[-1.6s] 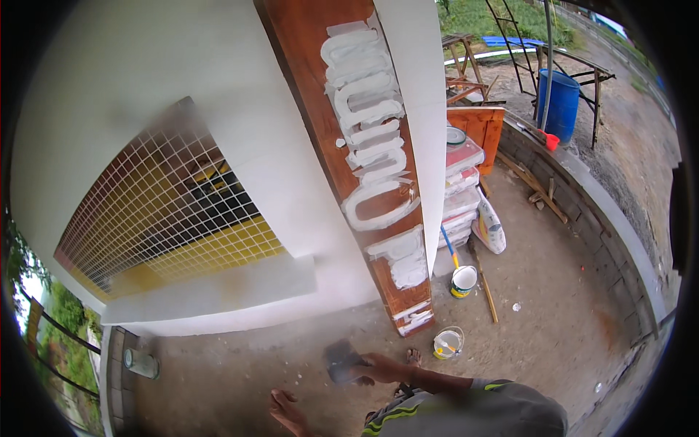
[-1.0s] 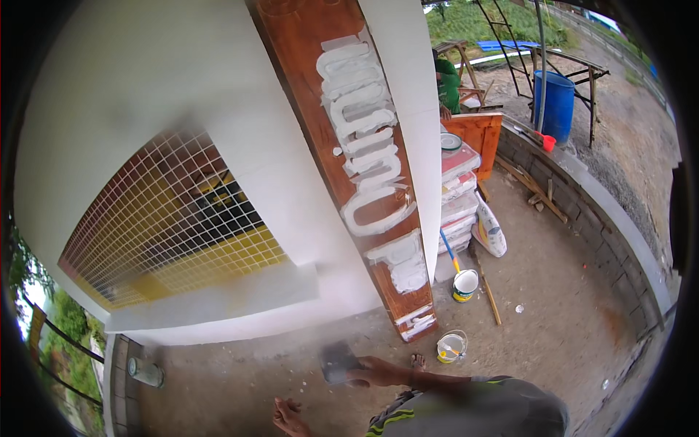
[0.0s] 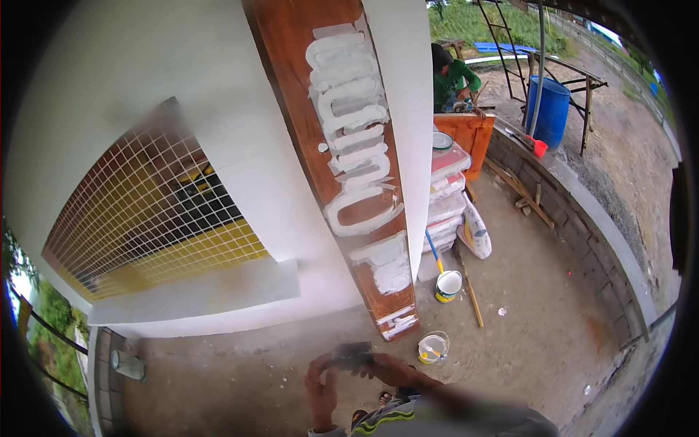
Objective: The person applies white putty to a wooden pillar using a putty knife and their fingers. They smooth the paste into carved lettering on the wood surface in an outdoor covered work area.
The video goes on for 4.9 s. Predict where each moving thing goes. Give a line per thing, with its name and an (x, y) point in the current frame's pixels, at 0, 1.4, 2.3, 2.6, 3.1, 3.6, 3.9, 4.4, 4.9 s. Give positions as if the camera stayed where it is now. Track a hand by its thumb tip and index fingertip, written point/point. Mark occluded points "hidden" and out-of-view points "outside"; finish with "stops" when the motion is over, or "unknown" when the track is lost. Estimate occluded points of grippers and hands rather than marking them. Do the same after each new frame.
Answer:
dark flat putty scraper: (352, 354) (312, 252) (292, 243) (290, 243) (281, 249) (285, 249) (289, 250) (288, 251) (286, 259)
strip of masking tape: hidden (354, 144) (353, 141) (356, 138) (373, 135) (391, 133) (402, 132) (464, 170) hidden
left hand: (333, 368)/(330, 360) (314, 227)/(319, 226) (299, 218)/(299, 219) (295, 218)/(295, 221) (284, 227)/(284, 228) (287, 224)/(286, 228) (290, 225)/(290, 229) (289, 226)/(289, 229) (284, 235)/(283, 239)
right hand: (362, 365)/(357, 368) (361, 149)/(359, 142) (361, 147)/(358, 141) (363, 146)/(359, 138) (379, 145)/(379, 141) (403, 145)/(404, 142) (418, 146)/(420, 143) (458, 159)/(461, 160) (601, 335)/(608, 337)

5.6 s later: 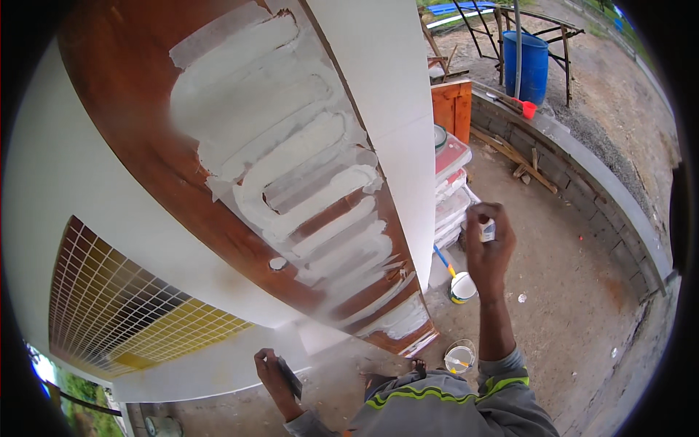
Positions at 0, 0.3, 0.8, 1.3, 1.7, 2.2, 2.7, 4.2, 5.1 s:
dark flat putty scraper: (289, 377) (284, 388) (280, 378) (287, 375) (285, 376) (286, 372) (287, 374) (300, 390) (395, 426)
left hand: (271, 352)/(272, 354) (265, 364)/(268, 365) (263, 352)/(266, 354) (270, 348)/(272, 350) (268, 350)/(271, 351) (270, 346)/(273, 348) (269, 348)/(272, 350) (280, 367)/(281, 368) (376, 433)/(374, 427)
right hand: (471, 218)/(476, 211) (387, 196)/(398, 194) (379, 194)/(394, 196) (389, 200)/(399, 198) (381, 195)/(393, 196) (386, 200)/(399, 195) (386, 194)/(395, 193) (503, 259)/(503, 264) outside/(399, 435)

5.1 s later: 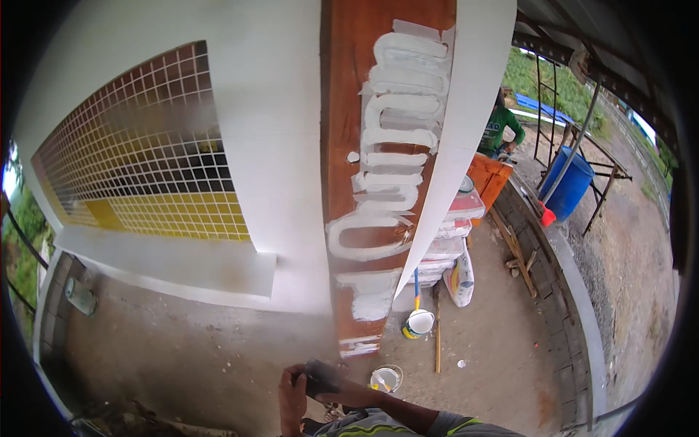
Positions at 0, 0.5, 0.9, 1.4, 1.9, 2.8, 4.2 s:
dark flat putty scraper: (321, 378) (356, 383) (468, 355) hidden hidden (485, 354) (488, 376)
left hand: (302, 376)/(302, 369) (248, 432)/(264, 435) outside outside unknown
right hand: (318, 396)/(318, 393) (350, 400)/(351, 406) (463, 365)/(462, 366) (501, 356)/(501, 360) (498, 351)/(498, 357) (485, 359)/(486, 357) (486, 380)/(486, 384)

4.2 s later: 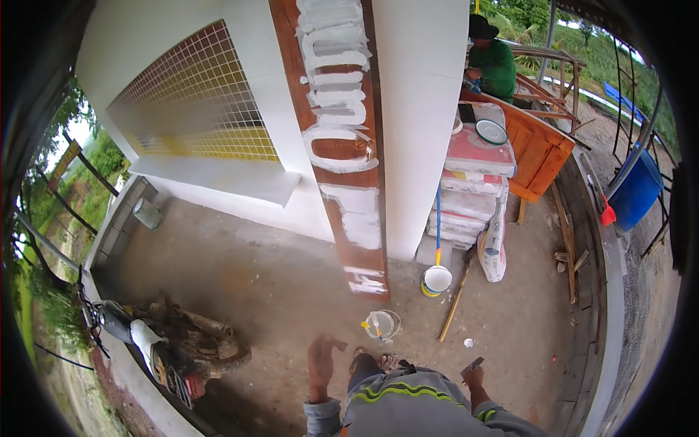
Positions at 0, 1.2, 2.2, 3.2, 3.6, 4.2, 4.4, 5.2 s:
dark flat putty scraper: (475, 364) (459, 352) (479, 159) (470, 126) (461, 129) (461, 129) (461, 129) hidden
roll of masking tape: hidden hidden (453, 125) (453, 125) (450, 128) (457, 128) (457, 126) (440, 259)
left hand: (331, 337)/(337, 344) (284, 300)/(295, 313) (367, 266)/(376, 273) (388, 278)/(390, 280) (388, 282)/(389, 284) (393, 273)/(395, 276) (397, 267)/(398, 271) (410, 285)/(411, 286)
right hand: (469, 365)/(469, 371) (458, 360)/(461, 360) (477, 181)/(474, 182) (471, 151)/(476, 145) (453, 140)/(451, 134) (461, 142)/(461, 137) (461, 139)/(461, 134) (449, 274)/(449, 274)

